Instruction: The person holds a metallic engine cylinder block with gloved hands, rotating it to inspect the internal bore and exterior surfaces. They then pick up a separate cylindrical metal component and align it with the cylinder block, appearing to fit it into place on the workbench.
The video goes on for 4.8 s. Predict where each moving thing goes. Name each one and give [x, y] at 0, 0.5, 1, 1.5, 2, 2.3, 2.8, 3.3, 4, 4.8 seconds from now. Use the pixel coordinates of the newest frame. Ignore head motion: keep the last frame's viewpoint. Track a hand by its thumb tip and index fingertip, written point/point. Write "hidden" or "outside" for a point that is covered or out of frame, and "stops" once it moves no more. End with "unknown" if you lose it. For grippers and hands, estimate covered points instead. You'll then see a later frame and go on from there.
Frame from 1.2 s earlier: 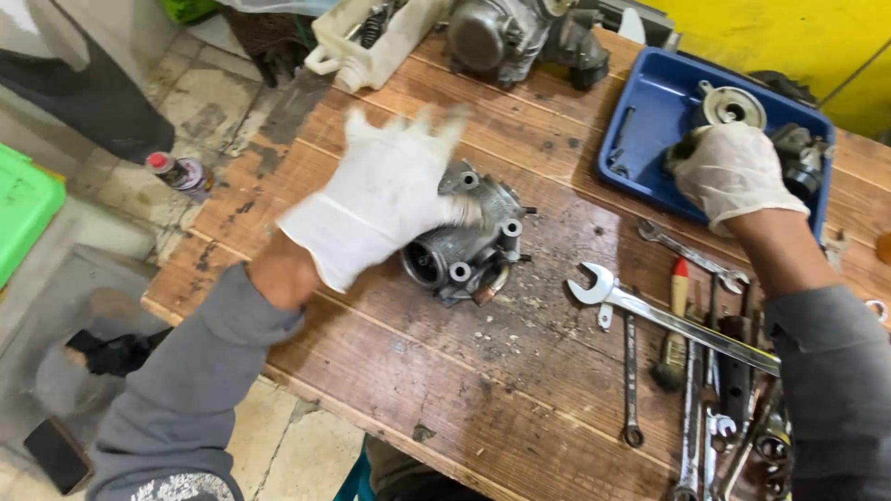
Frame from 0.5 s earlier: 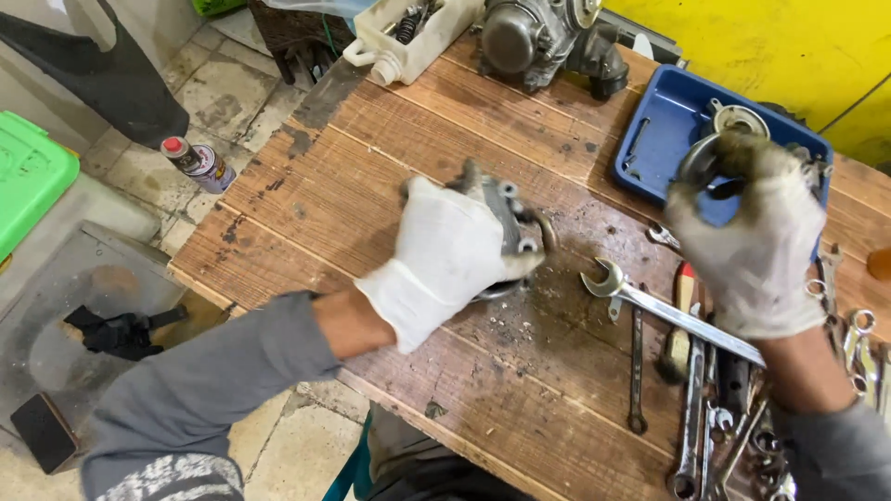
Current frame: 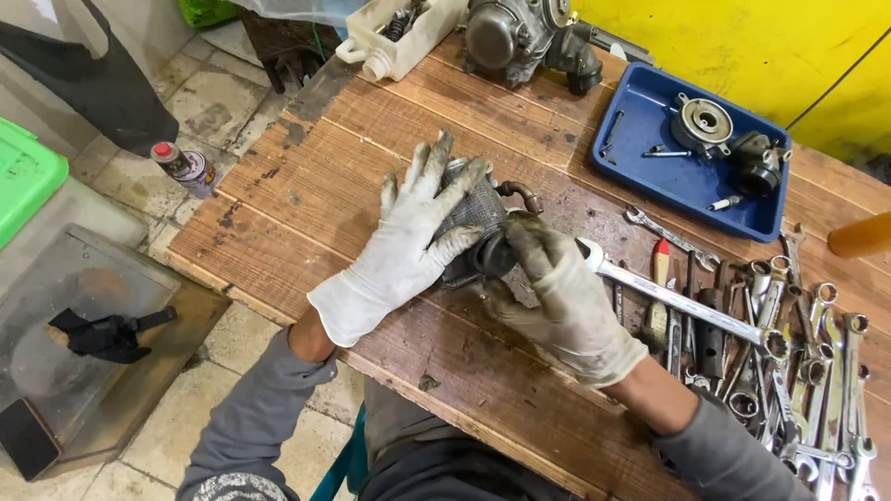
left hand: [482, 232]/[484, 165] [468, 231]/[482, 186] stops
right hand: [496, 286]/[513, 222] [487, 279]/[498, 231] [484, 291]/[500, 220] [494, 290]/[497, 226] [491, 291]/[492, 230] [485, 290]/[491, 224] [506, 274]/[496, 225] [489, 292]/[498, 215] [494, 275]/[498, 225] [481, 283]/[489, 225]

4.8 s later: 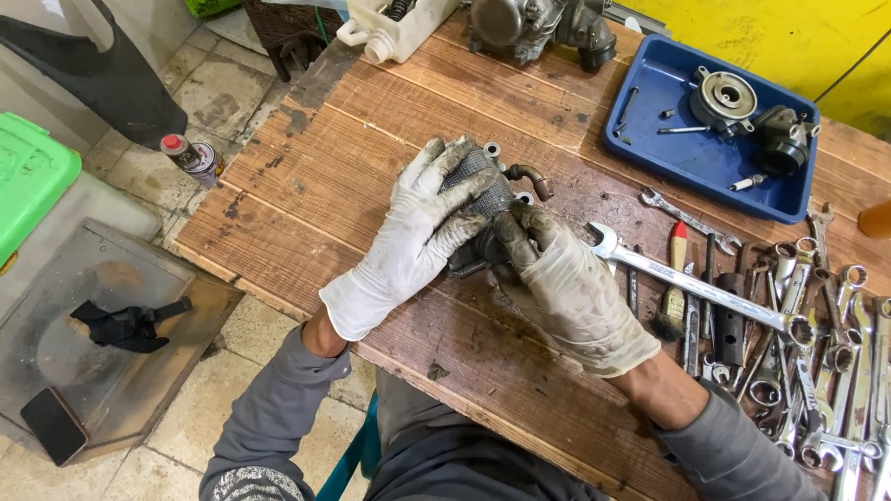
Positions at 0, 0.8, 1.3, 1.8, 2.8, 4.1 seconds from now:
right hand: [488, 270]/[496, 210] [497, 270]/[502, 219] [505, 265]/[491, 217] [493, 271]/[510, 200] [509, 277]/[505, 207] [521, 268]/[506, 211]

